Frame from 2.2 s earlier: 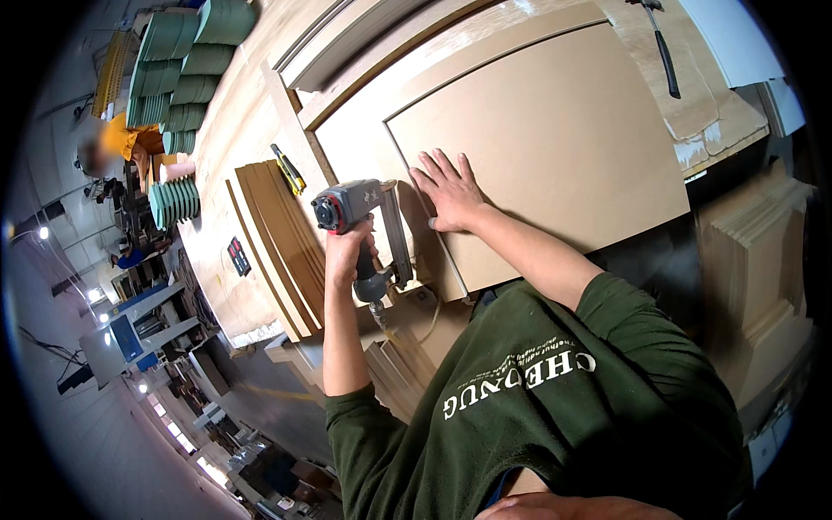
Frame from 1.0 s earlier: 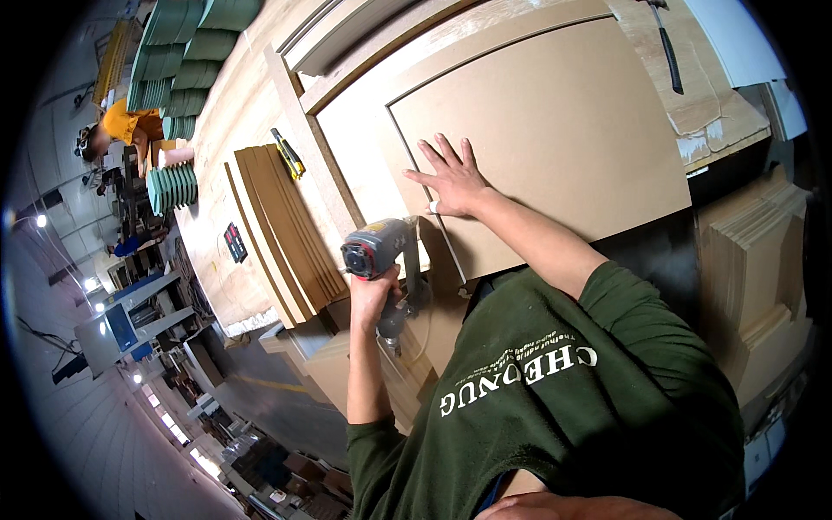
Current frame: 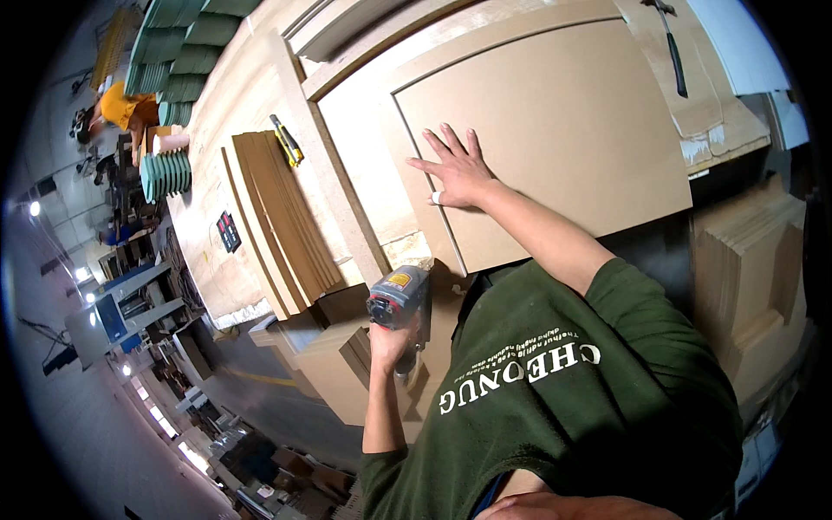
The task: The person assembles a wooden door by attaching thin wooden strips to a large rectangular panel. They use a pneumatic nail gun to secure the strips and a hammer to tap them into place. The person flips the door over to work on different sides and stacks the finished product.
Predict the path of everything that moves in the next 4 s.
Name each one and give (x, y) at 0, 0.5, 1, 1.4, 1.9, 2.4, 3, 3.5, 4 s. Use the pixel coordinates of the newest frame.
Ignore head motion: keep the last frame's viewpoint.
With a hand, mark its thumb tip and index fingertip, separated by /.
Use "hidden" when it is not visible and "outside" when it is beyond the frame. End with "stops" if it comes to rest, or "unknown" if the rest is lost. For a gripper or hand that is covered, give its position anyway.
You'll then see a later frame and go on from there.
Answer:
grey pneumatic nail gun: (400, 305) (334, 227) (343, 231) stops
large wooden door panel: (539, 135) (531, 136) (530, 129) (533, 127) (528, 113) (531, 127) stops
thin wooden strip: hidden hidden (248, 215) (342, 144) (579, 167) (567, 199) (573, 212) stops
left hand: (413, 310)/(406, 302) (362, 216)/(333, 208) (273, 257)/(267, 269) (345, 258)/(320, 253) (522, 224)/(509, 203) (461, 269)/(429, 258) (480, 260)/(467, 237) stops
right hand: (434, 199)/(412, 158) (449, 191)/(430, 152) (608, 147)/(623, 114) (637, 153)/(663, 134) (610, 166)/(625, 128) (594, 204)/(591, 169) (545, 234)/(540, 213) (530, 239)/(527, 218) (529, 240)/(528, 219)

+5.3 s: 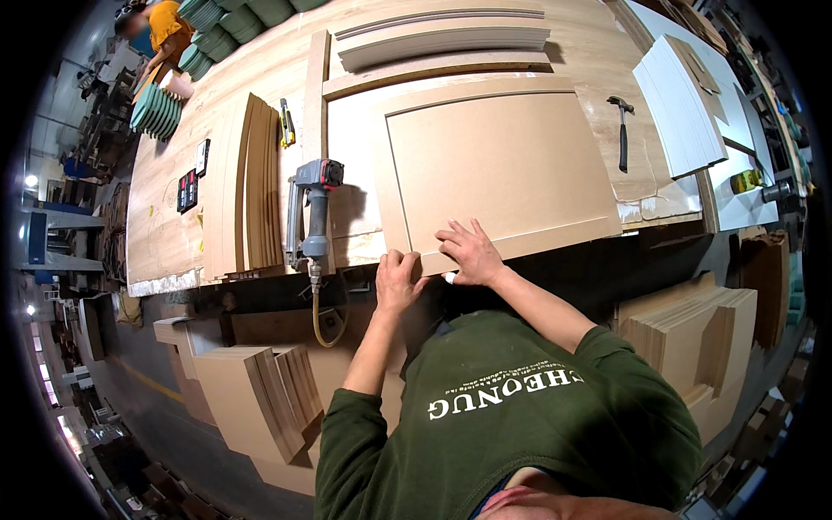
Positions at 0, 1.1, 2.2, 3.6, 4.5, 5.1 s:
grey pneumatic nail gun: (313, 203) (313, 203) (294, 246) (355, 283) (363, 287) (362, 285)
left hand: (425, 279)/(416, 255) (420, 283)/(417, 256) (297, 262)/(294, 260) (351, 301)/(347, 299) (362, 302)/(353, 299) (361, 301)/(354, 299)

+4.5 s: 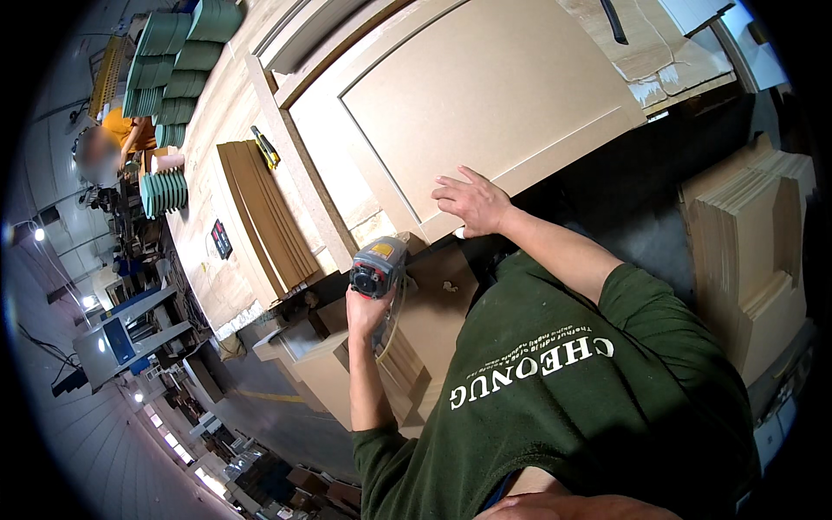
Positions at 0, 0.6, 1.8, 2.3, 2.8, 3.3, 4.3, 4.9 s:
grey pneumatic nail gun: (380, 276) (378, 275) (376, 281) (494, 250) (565, 200) (580, 175) (569, 150) (538, 174)
large wooden door panel: (478, 101) (477, 101) (480, 98) (505, 85) (518, 73) (521, 69) stops
thin wooden strip: (526, 173) (526, 173) (527, 167) (538, 164) (552, 154) (558, 152) (541, 166) (571, 142)
left hand: (391, 284)/(383, 283) (389, 283)/(384, 284) (396, 294)/(383, 283) (525, 266)/(498, 243) (593, 219)/(574, 201) (607, 190)/(584, 173) (591, 169)/(572, 157) (561, 184)/(552, 181)
right hand: (461, 230)/(444, 205) (462, 231)/(443, 206) (465, 229)/(443, 206) (618, 139)/(610, 110) (613, 140)/(605, 113) (612, 141)/(606, 114) (609, 117)/(600, 116) (610, 143)/(605, 115)

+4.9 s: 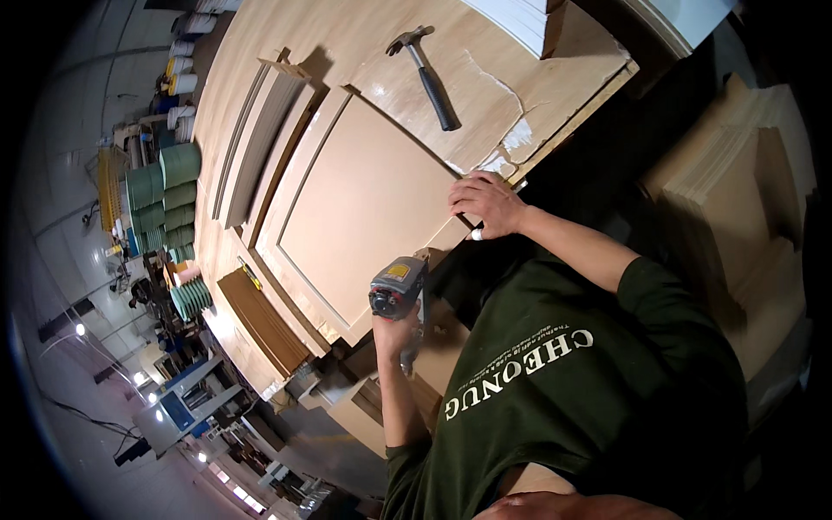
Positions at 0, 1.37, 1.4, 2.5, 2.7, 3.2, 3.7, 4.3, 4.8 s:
grey pneumatic nail gun: (400, 292) (377, 328) (377, 329) (382, 349) (367, 352) (366, 347) (364, 342) (272, 314) (286, 330)
thin wooden strip: (424, 257) (395, 284) (395, 285) (372, 303) (364, 307) (362, 307) (366, 304) (382, 323) (370, 315)
left hand: (416, 299)/(410, 297) (389, 333)/(388, 341) (390, 333)/(388, 340) (387, 361)/(380, 356) (379, 360)/(374, 359) (374, 359)/(366, 352) (366, 356)/(361, 350) (328, 306)/(315, 296) (339, 284)/(317, 283)
right hand: (472, 235)/(457, 214) (475, 231)/(460, 208) (475, 231)/(460, 208) (416, 292)/(393, 283) (415, 291)/(396, 283) (415, 292)/(396, 283) (414, 294)/(397, 283) (426, 276)/(412, 256) (462, 185)/(482, 153)

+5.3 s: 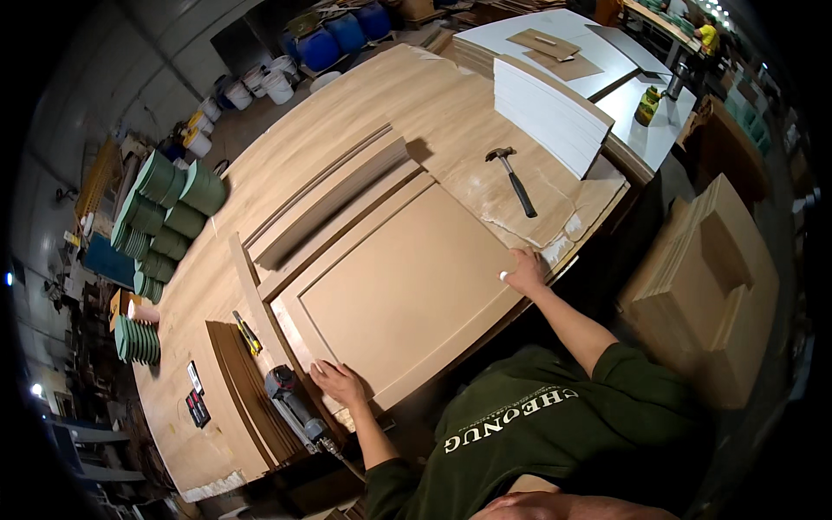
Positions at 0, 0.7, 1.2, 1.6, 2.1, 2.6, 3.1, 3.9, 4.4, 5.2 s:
large wooden door panel: (403, 286) (404, 282) (419, 263) (385, 298) (388, 282) stops
thin wooden strip: (452, 344) (488, 316) (545, 279) (460, 319) (459, 299) stops
wooden strip with white edge: hidden (567, 92) (490, 163) (458, 255) (458, 239) (454, 239) (458, 242) (451, 239) (452, 238) (462, 230)
left hand: (337, 367)/(317, 362) (439, 314)/(419, 304) (478, 227)/(451, 221) (465, 275)/(444, 275) (474, 253)/(440, 252) (460, 243)/(424, 242) (441, 230)/(407, 226) (418, 208)/(401, 214) (420, 208)/(403, 213) (475, 280)/(450, 268)
right hand: (500, 276)/(511, 251) (581, 130)/(589, 126) (536, 218)/(530, 202) (496, 258)/(489, 245) (493, 263)/(487, 252) stops

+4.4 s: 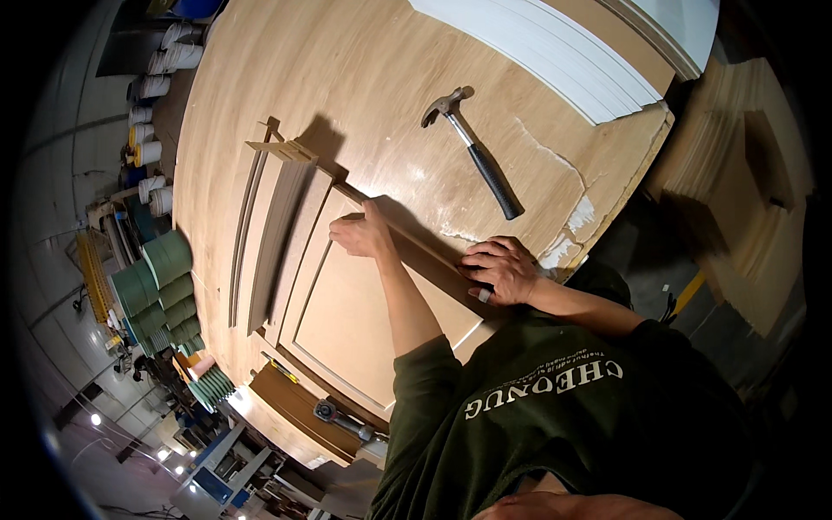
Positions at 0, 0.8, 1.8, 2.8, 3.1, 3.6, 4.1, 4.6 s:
grey pneumatic nail gun: (338, 417) (338, 417) (338, 417) (343, 411) (337, 413) (303, 352) (320, 256) (320, 257)
large wooden door panel: (358, 312) (358, 312) (358, 312) (375, 325) (376, 318) (392, 312) stops
thin wooden strip: (468, 344) (468, 344) (468, 344) (430, 384) (430, 384) (442, 372) stops
left hand: (367, 205)/(349, 222) (457, 302)/(425, 293) (499, 320)/(472, 313) (354, 407)/(334, 420) (343, 409)/(337, 412) (306, 357)/(309, 355) (323, 248)/(326, 247) (323, 247)/(325, 246)
right hand: (473, 292)/(466, 273) (473, 283)/(465, 265) (498, 308)/(500, 294) (471, 254)/(481, 246) (473, 262)/(456, 212) (465, 263)/(431, 184) (462, 271)/(430, 193) unknown

